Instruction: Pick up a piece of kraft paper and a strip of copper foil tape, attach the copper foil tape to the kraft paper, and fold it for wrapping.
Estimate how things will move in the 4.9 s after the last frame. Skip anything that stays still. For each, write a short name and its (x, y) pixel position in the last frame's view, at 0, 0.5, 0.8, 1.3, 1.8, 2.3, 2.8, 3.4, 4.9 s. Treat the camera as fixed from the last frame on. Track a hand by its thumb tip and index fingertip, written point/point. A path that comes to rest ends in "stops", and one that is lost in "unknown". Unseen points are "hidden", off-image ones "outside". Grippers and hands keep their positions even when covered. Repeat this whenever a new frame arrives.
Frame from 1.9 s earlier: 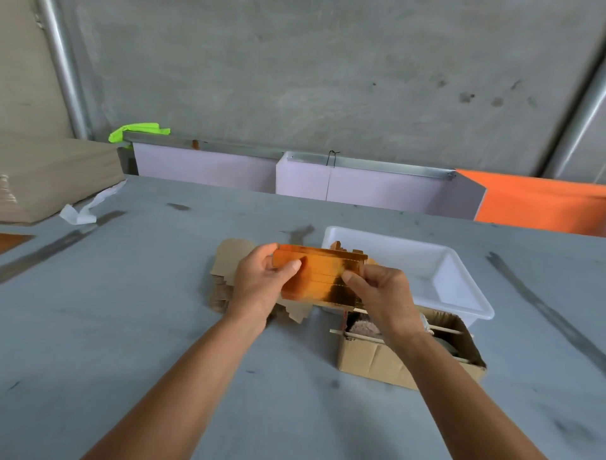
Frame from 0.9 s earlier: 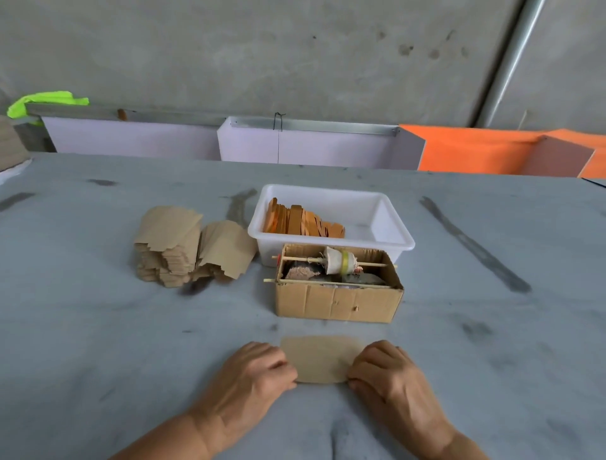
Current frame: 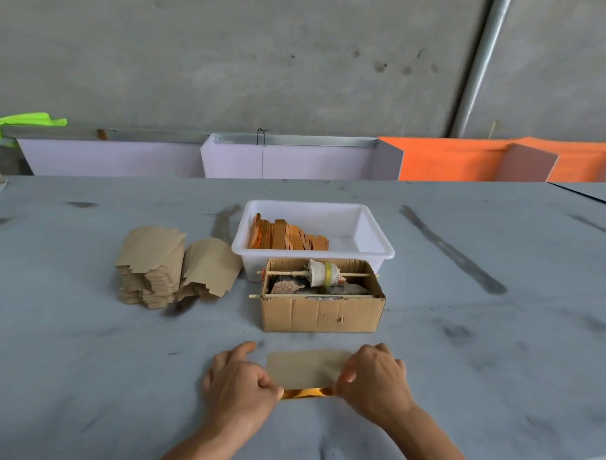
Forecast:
gold foil-faced kraft paper blank: (307, 373) (305, 371) (310, 369) (307, 370) (310, 371) (298, 375) (299, 349) (314, 360) (307, 370)
left hand: (281, 380)/(272, 396) (279, 387)/(266, 389) (289, 389)/(298, 400) (268, 403)/(289, 399) (293, 364)/(287, 346) (281, 368)/(277, 370) (284, 342)/(292, 357) (281, 371)/(285, 384) (283, 381)/(273, 392)
right hand: (340, 368)/(338, 365) (336, 376)/(339, 374) (338, 377)/(336, 379) (348, 400)/(332, 398) (347, 415)/(336, 405) (314, 418)/(312, 387) (316, 362)/(304, 366) (334, 380)/(333, 388) (340, 389)/(340, 386)

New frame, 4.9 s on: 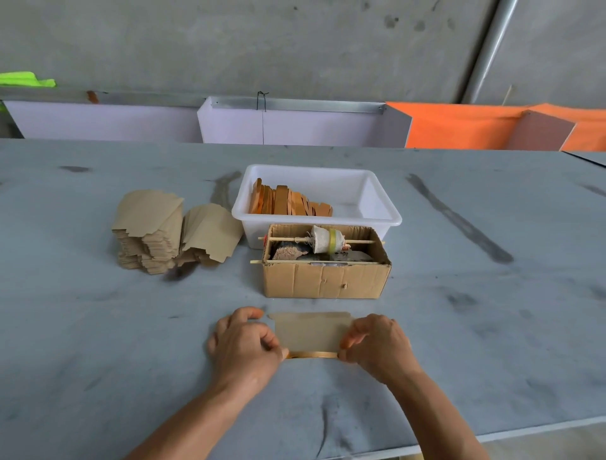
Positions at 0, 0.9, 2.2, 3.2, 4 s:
gold foil-faced kraft paper blank: (311, 334) (312, 331) (307, 331) (311, 315) (300, 357)
left hand: (286, 345)/(277, 354) (293, 372)/(294, 384) (288, 352)/(291, 348) (315, 356)/(316, 361) (309, 312)/(298, 289)
right hand: (343, 353)/(344, 350) (317, 362)/(312, 376) (323, 353)/(323, 364) (325, 334)/(315, 348) (316, 323)/(303, 333)

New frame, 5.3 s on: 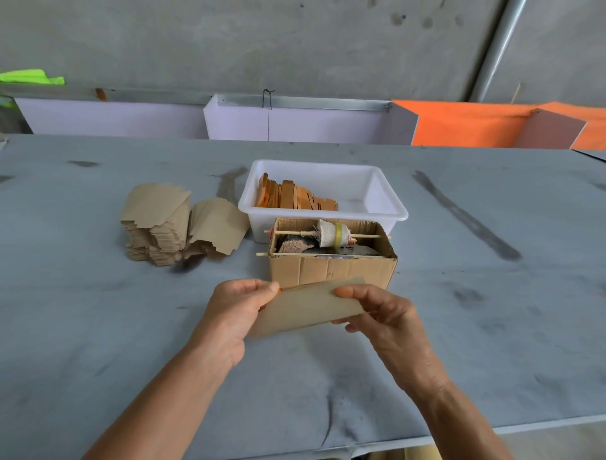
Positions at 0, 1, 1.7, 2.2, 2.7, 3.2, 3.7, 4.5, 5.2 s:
gold foil-faced kraft paper blank: (305, 307) (322, 272) (318, 274) (327, 275) (322, 274) (346, 275) (335, 297) (318, 303) (314, 314)
left hand: (278, 283)/(280, 291) (299, 275)/(300, 281) (303, 279)/(301, 275) (317, 285)/(289, 249) (305, 280)/(298, 271) (309, 289)/(317, 282) (295, 319)/(329, 309) (322, 317)/(325, 302) (325, 295)/(325, 299)
right hand: (345, 315)/(334, 295) (354, 278)/(352, 283) (349, 287)/(350, 287) (332, 288)/(342, 278) (344, 289)/(343, 283) (355, 282)/(338, 278) (348, 293)/(327, 295) (331, 307)/(316, 305) (321, 318)/(319, 324)

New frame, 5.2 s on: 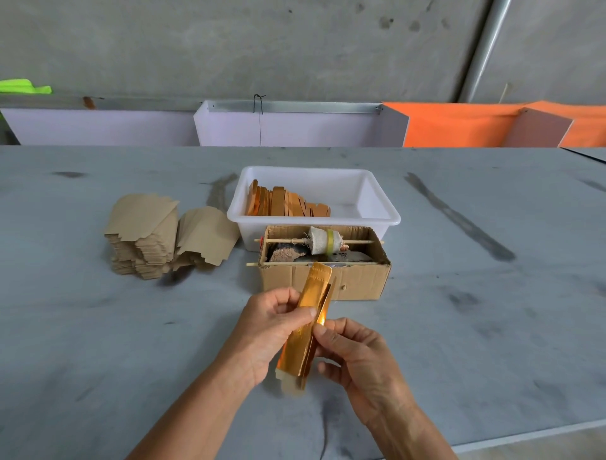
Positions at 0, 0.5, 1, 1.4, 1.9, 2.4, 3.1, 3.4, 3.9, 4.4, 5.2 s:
gold foil-faced kraft paper blank: (306, 327) (320, 326) (320, 300) (311, 287) (298, 271) (302, 275) (303, 278) (303, 278) (302, 278) (303, 278) (277, 283)
left hand: (317, 307)/(316, 311) (317, 349)/(329, 312) (318, 311)/(303, 298) (308, 292)/(303, 289) (285, 270)/(287, 271) (292, 274)/(296, 273) (294, 277)/(297, 275) (294, 277)/(297, 278) (293, 276)/(296, 277) (292, 274)/(295, 277) (268, 283)/(267, 286)
right hand: (312, 332)/(311, 338) (331, 317)/(332, 324) (335, 307)/(336, 310) (327, 299)/(322, 296) (357, 257)/(350, 258) (332, 253)/(343, 251) (324, 254)/(339, 250) (329, 254)/(335, 249) (330, 254)/(341, 241) (328, 257)/(336, 245) (329, 279)/(337, 279)

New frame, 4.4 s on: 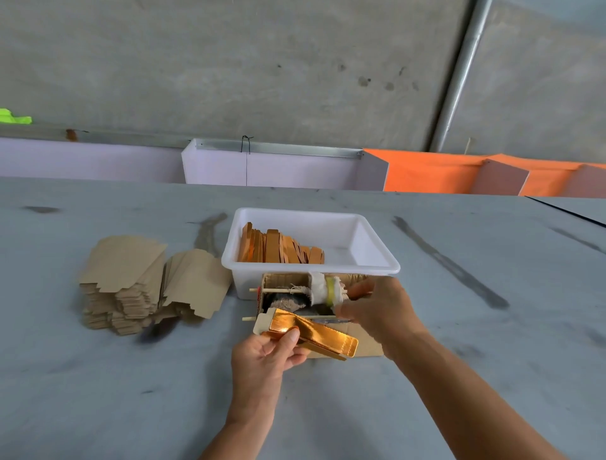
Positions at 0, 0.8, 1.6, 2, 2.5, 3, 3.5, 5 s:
gold foil-faced kraft paper blank: (308, 334) (279, 340) (281, 329) (311, 341) (311, 344) (313, 345) (311, 350) (306, 372)
left hand: (295, 330)/(299, 333) (269, 341)/(268, 344) (271, 326)/(272, 329) (302, 336)/(305, 335) (304, 341)/(309, 344) (304, 344)/(311, 348) (303, 349)/(308, 348) (309, 364)/(296, 367)
right hand: (334, 310)/(342, 297) (335, 335)/(345, 336) (358, 342)/(369, 345) (328, 362)/(334, 360) (317, 366)/(322, 357) (315, 369)/(317, 354) (315, 369)/(318, 355) (308, 408)/(337, 380)

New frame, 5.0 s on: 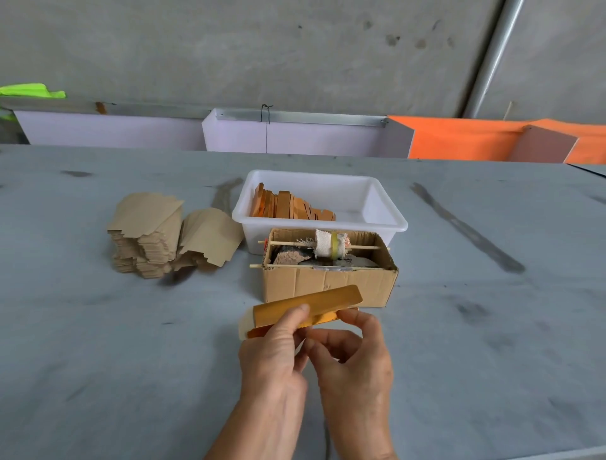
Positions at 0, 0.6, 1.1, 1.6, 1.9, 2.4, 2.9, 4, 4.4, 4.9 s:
gold foil-faced kraft paper blank: (303, 310) (313, 311) (321, 315) (331, 318) (334, 312) (335, 306) (331, 290) (316, 184) (312, 188) (317, 210)
left hand: (306, 304)/(295, 307) (317, 302)/(301, 299) (325, 313)/(308, 309) (335, 315)/(316, 311) (338, 307)/(323, 304) (330, 315)/(315, 309) (326, 300)/(310, 290) (300, 205)/(298, 203) (301, 197)/(301, 187) (292, 205)/(301, 203)
right hand: (303, 340)/(329, 316) (313, 330)/(330, 317) (320, 339)/(337, 318) (331, 339)/(335, 329) (332, 317)/(340, 321) (333, 307)/(342, 313) (338, 283)/(336, 288) (314, 200)/(315, 186) (320, 201)/(317, 196) (330, 218)/(329, 215)

